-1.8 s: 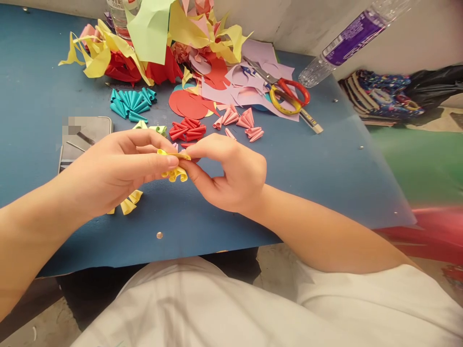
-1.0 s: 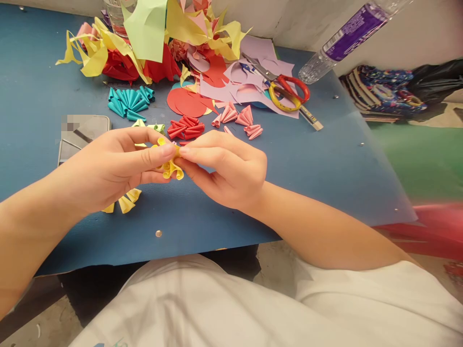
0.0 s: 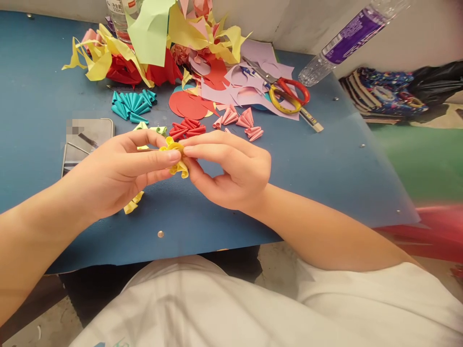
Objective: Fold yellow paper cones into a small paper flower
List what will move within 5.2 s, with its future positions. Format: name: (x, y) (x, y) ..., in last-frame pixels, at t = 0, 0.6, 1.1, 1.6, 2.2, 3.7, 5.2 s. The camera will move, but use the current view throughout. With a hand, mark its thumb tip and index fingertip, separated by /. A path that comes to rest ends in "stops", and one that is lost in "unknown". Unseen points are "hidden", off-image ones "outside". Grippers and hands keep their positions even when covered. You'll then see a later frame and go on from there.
yellow paper flower: (175, 156) (178, 155) (172, 163) (178, 162) (177, 156) (172, 167) (173, 170)
left hand: (183, 153)/(166, 151) (183, 148)/(171, 149) (182, 159)/(167, 150) (186, 151)/(180, 154) (183, 154)/(186, 147) (179, 173)/(178, 174) (172, 167)/(166, 175)
right hand: (188, 157)/(184, 157) (185, 157)/(187, 157) (186, 165)/(182, 164) (184, 162)/(187, 164) (176, 175)/(189, 163) (178, 167)/(180, 164) (180, 162)/(176, 157)

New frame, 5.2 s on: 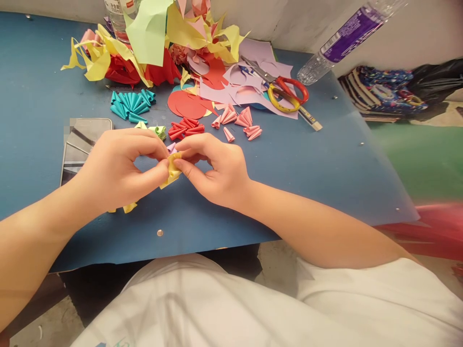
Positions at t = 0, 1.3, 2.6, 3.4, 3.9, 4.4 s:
yellow paper flower: (171, 169) (172, 165) (167, 163) (165, 157) (173, 166) (174, 162)
left hand: (170, 166)/(165, 174) (185, 162)/(175, 160) (189, 156)/(173, 165) (184, 147)/(170, 156) (191, 157)/(174, 163) (184, 175)/(174, 164)
right hand: (179, 161)/(174, 156) (181, 158)/(184, 158) (183, 161)/(180, 165) (172, 179)/(178, 155) (165, 186)/(186, 170) (174, 177)/(184, 177)

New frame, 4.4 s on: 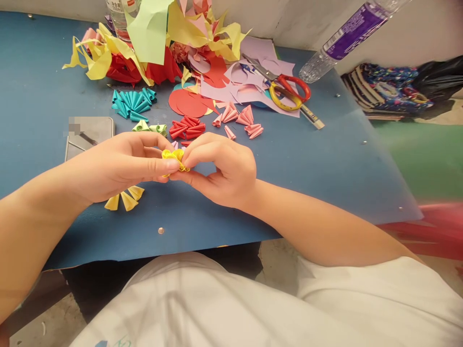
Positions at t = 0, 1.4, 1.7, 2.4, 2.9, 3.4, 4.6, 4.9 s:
yellow paper flower: (175, 160) (171, 169) (174, 175) (170, 170) (175, 172) (175, 170) (171, 176) (171, 171)
left hand: (186, 173)/(175, 162) (172, 172)/(171, 169) (173, 172)/(170, 176) (170, 165)/(165, 171) (174, 168)/(171, 174) (172, 166)/(170, 168) (170, 169)/(162, 174) (172, 162)/(166, 168)
right hand: (175, 175)/(185, 174) (176, 165)/(176, 157) (169, 173)/(181, 158) (181, 164)/(173, 168) (184, 162)/(177, 165) (179, 162)/(179, 161) (181, 165)/(170, 169) (178, 159)/(175, 159)

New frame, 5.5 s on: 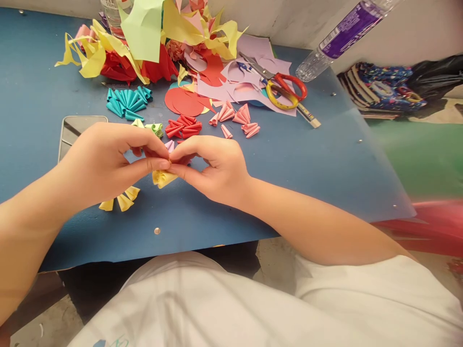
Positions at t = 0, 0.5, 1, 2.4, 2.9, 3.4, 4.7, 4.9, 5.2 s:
yellow paper flower: (164, 173) (169, 163) (168, 161) (158, 159) (169, 157) (172, 155) (171, 146) stops
left hand: (170, 158)/(164, 163) (180, 153)/(171, 155) (176, 156)/(167, 155) (170, 163)/(159, 150) (175, 145)/(181, 151) (173, 157)/(165, 150) (172, 151)/(172, 140) (174, 156)/(175, 144) (174, 153)/(174, 143)
right hand: (169, 167)/(172, 167) (182, 155)/(173, 161) (184, 159)/(181, 164) (179, 164)/(176, 167) (167, 174)/(173, 155) (175, 164)/(177, 159) (178, 157)/(182, 158) stops

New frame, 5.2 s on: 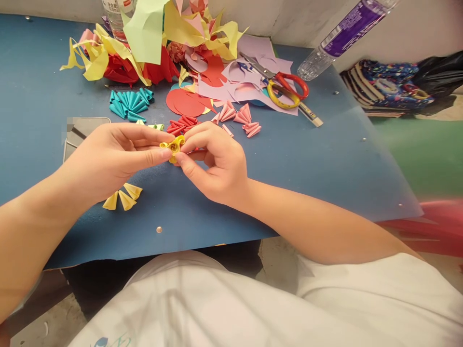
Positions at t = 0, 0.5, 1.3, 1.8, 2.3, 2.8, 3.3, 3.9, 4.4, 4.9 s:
yellow paper flower: (174, 148) (172, 151) (164, 129) (161, 117) (165, 137) (168, 147) (171, 146) (172, 149) (171, 144) (172, 149)
left hand: (176, 153)/(175, 143) (169, 150)/(165, 148) (162, 136)/(157, 124) (156, 140)/(155, 117) (170, 151)/(171, 127) (171, 147)/(169, 139) (172, 143)/(165, 141) (176, 145)/(165, 152) (174, 150)/(162, 146) (177, 153)/(162, 154)
right hand: (179, 157)/(183, 161) (185, 156)/(180, 158) (178, 161)/(162, 135) (184, 157)/(162, 128) (181, 154)/(163, 138) (179, 158)/(170, 150) (180, 157)/(185, 147) (173, 165)/(184, 157) (177, 160)/(187, 154) (182, 159)/(179, 164)

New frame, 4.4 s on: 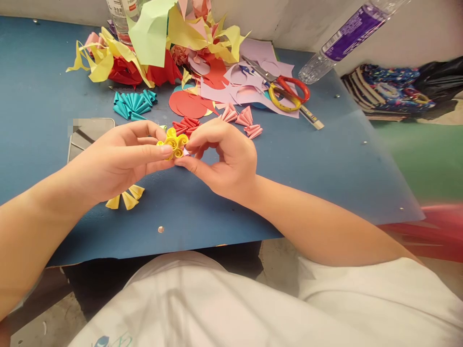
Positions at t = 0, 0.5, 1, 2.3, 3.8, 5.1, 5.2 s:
yellow paper flower: (174, 145) (175, 149) (170, 146) (177, 152) (173, 162) stops
left hand: (177, 150)/(165, 146) (180, 153)/(165, 154) (179, 156)/(161, 150) (179, 163)/(167, 151) (170, 158)/(169, 161) (172, 155)/(168, 156) (173, 156)/(170, 155)
right hand: (179, 160)/(189, 154) (184, 159)/(181, 164) (186, 156)/(182, 164) (182, 151)/(187, 153) (185, 154)/(175, 144) (179, 157)/(177, 156) (179, 157)/(177, 157)

